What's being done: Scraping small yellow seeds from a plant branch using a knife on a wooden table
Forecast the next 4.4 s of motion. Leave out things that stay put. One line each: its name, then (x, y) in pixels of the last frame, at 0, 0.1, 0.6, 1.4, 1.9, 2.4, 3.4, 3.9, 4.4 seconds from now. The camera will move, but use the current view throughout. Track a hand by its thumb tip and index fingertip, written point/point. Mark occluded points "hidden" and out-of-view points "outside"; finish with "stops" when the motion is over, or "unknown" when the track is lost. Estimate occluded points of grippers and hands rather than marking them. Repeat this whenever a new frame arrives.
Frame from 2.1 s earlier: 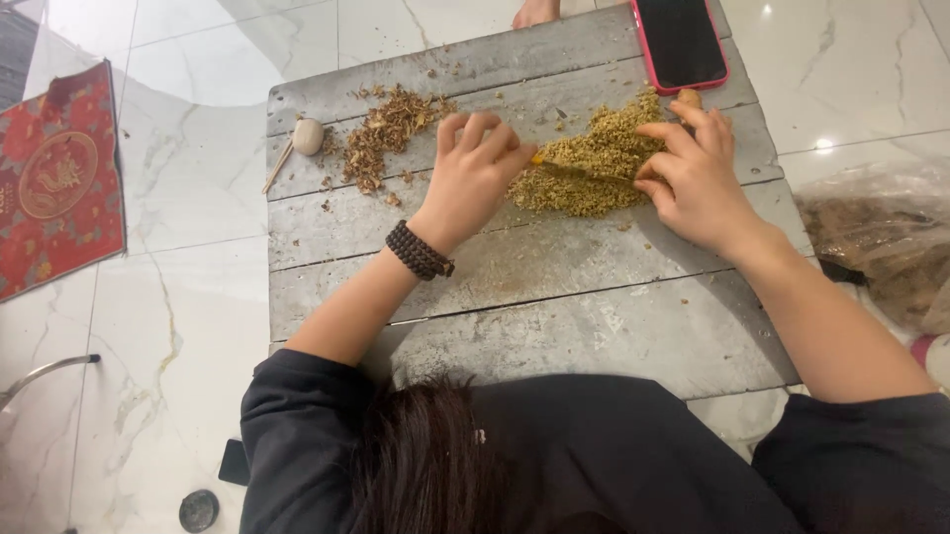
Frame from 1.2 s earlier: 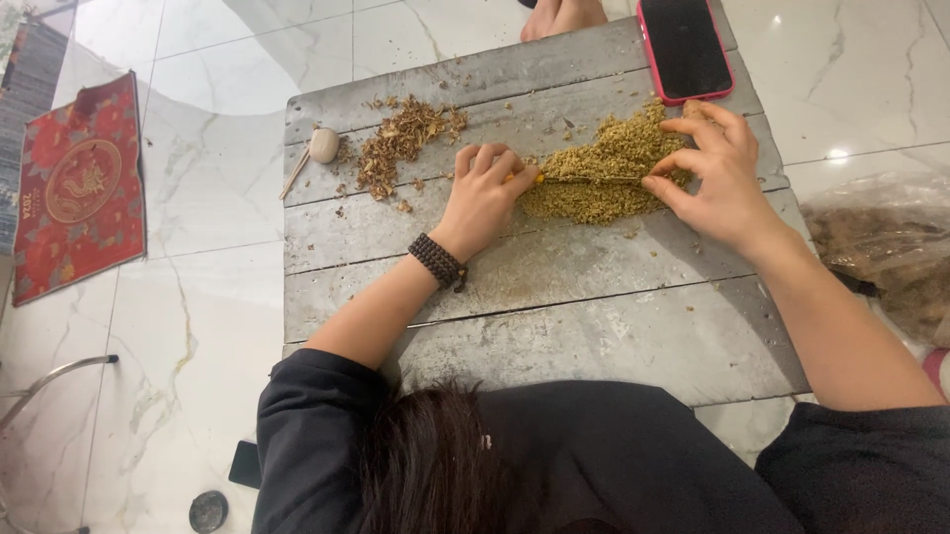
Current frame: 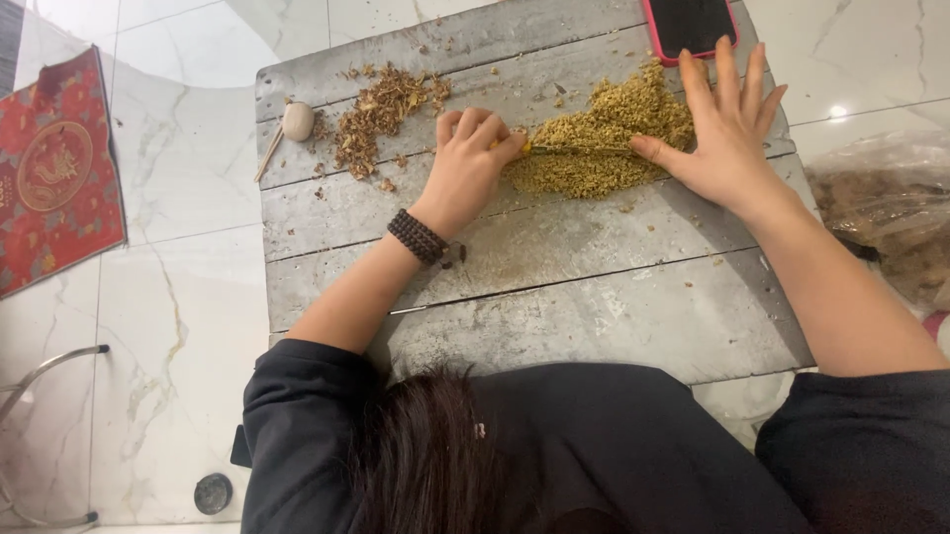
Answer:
knife with yellow handle: (552, 148) (553, 148) (548, 153) (542, 155) (548, 151) (548, 157) (551, 160) (561, 161) (560, 168)
left hand: (511, 153)/(521, 138) (518, 143)/(524, 134) (513, 154)/(519, 143) (505, 154)/(515, 139) (504, 156)/(517, 142) (508, 168)/(516, 152) (516, 178)/(518, 159) (523, 179)/(524, 162) (524, 181)/(524, 171)
right hand: (634, 146)/(681, 62) (631, 149)/(679, 62) (621, 145)/(703, 37) (617, 147)/(694, 47) (622, 141)/(681, 50) (622, 144)/(686, 44) (628, 139)/(690, 42) (633, 141)/(691, 42) (630, 136)/(683, 47)

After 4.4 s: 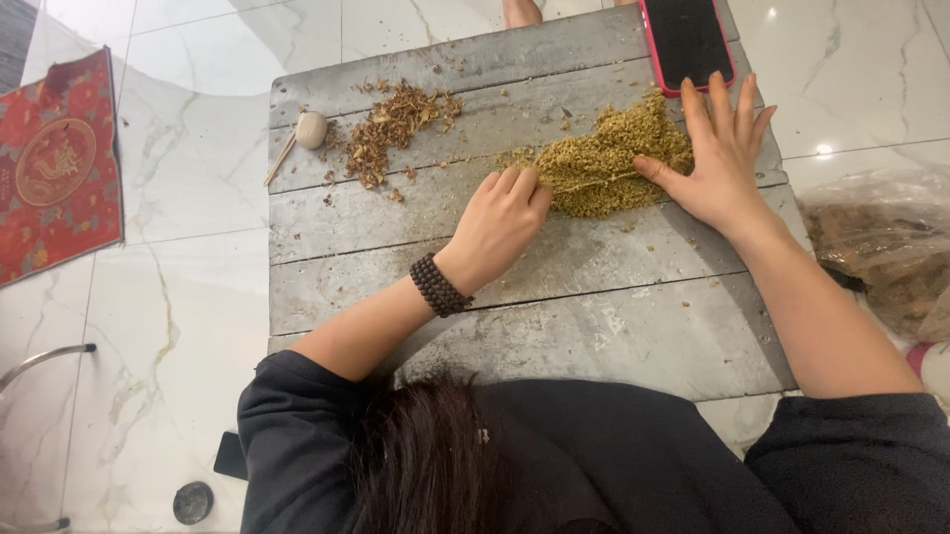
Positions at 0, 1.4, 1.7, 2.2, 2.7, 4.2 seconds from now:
left hand: (532, 198)/(533, 189) (534, 206)/(557, 179) (533, 202)/(558, 178) (538, 202)/(558, 178) (547, 195)/(554, 173) (533, 204)/(553, 169)

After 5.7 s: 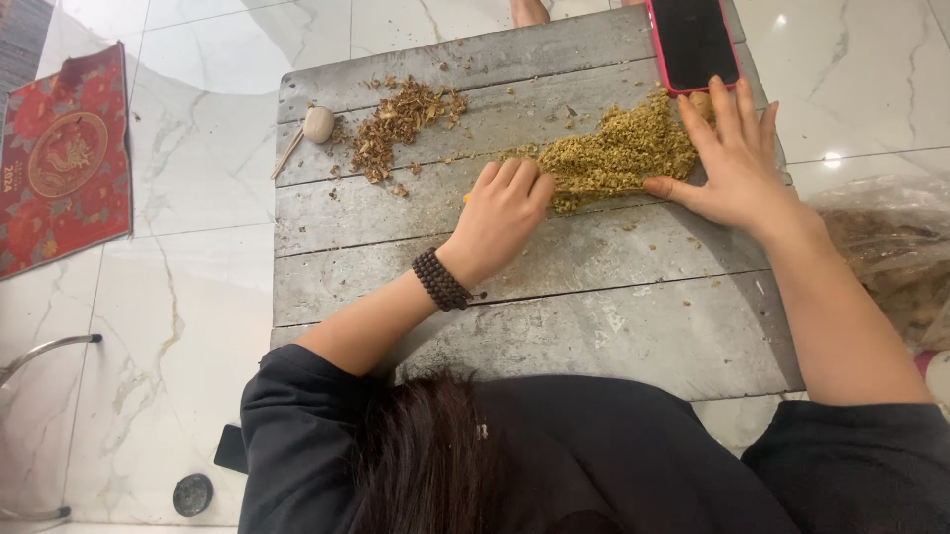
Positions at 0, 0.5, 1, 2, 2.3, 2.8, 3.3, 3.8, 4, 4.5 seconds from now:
left hand: (538, 193)/(541, 182) (531, 191)/(540, 178) (535, 187)/(539, 176) (526, 185)/(544, 173) (524, 185)/(541, 172) (524, 189)/(543, 175) (523, 192)/(542, 174) (527, 189)/(547, 167) (531, 186)/(547, 165) (515, 192)/(541, 173)

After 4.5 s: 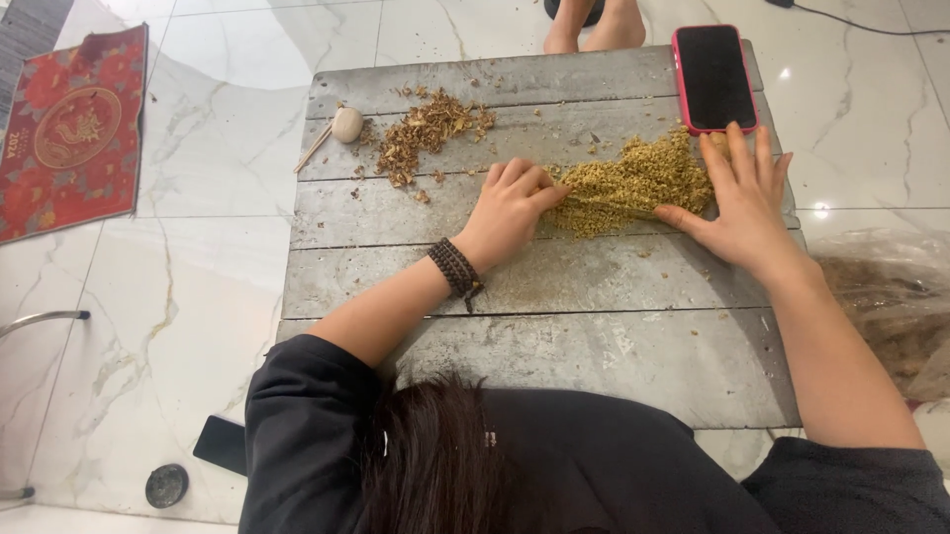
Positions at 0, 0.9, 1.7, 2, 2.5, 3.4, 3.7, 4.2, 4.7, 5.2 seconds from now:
left hand: (538, 205)/(566, 189) (544, 191)/(559, 178) (556, 194)/(565, 182) (550, 185)/(563, 177) (554, 186)/(565, 178) (542, 190)/(561, 182) (544, 201)/(559, 186) (554, 201)/(565, 186) (547, 187)/(556, 177) (553, 222)/(565, 200)
right hand: (657, 218)/(702, 138) (661, 216)/(711, 134) (662, 218)/(715, 134) (662, 216)/(713, 133) (662, 218)/(717, 135) (660, 204)/(671, 209) (662, 203)/(675, 210) (666, 203)/(677, 210) (663, 196)/(671, 184) (568, 259)/(573, 190)

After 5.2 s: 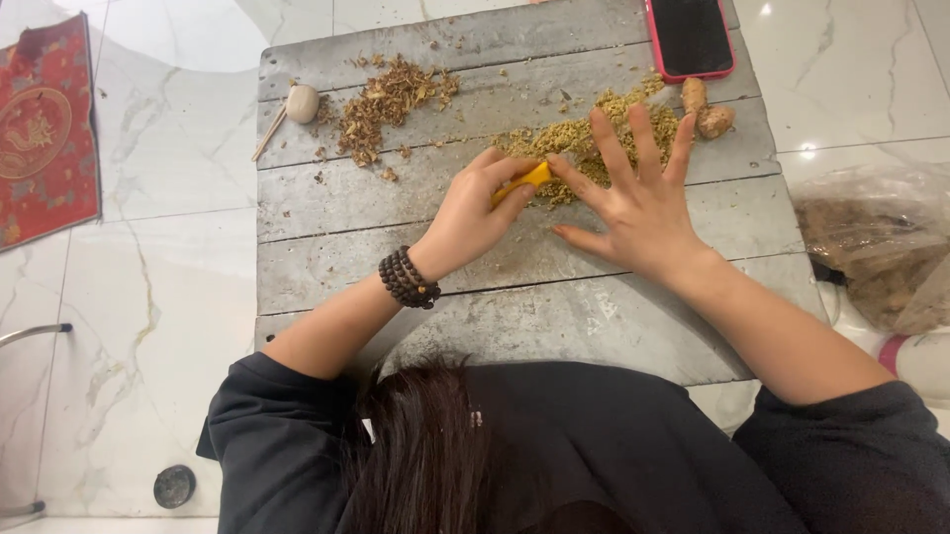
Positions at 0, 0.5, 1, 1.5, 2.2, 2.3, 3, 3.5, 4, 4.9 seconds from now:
knife with yellow handle: (560, 166) (523, 163) (569, 145) (573, 119) (580, 144) (581, 141) (574, 154) (488, 142) (555, 176) (532, 128)
left hand: (526, 192)/(537, 167) (484, 183)/(495, 169) (519, 178)/(533, 155) (528, 160)/(553, 144) (543, 150)/(550, 172) (541, 151)/(547, 177) (534, 161)/(559, 185) (455, 169)/(433, 208) (497, 196)/(533, 172) (491, 155)/(514, 118)
right hand: (548, 228)/(546, 156) (574, 199)/(597, 103) (559, 217)/(545, 156) (565, 207)/(558, 144) (569, 210)/(565, 143) (570, 208)/(568, 146) (565, 205)/(575, 125) (595, 170)/(617, 101) (591, 196)/(588, 143) (639, 136)/(643, 116)

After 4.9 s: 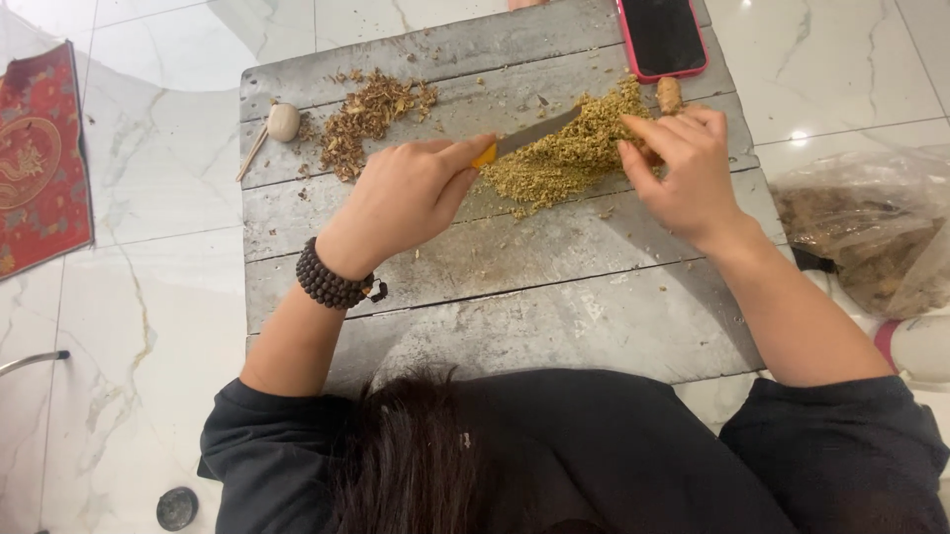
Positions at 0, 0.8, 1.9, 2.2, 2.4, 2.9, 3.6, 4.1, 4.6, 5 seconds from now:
knife with yellow handle: (508, 145) (509, 147) (526, 183) (518, 175) (531, 176) stops
left hand: (469, 173)/(490, 135) (457, 156)/(481, 143) (483, 197)/(495, 182) (472, 175)/(482, 149) (472, 178)/(494, 171) (480, 179)/(499, 171) (477, 179)/(496, 162) (466, 176)/(487, 172) (468, 170)/(486, 168) (482, 179)/(490, 176)
right hand: (616, 145)/(620, 126) (607, 165)/(610, 137) (602, 170)/(612, 166) (599, 180)/(608, 178) (601, 176)/(614, 176) (601, 172)/(615, 175) (606, 173)/(613, 174) (597, 186)/(609, 187) (595, 179)/(610, 181) (595, 186)/(613, 188)

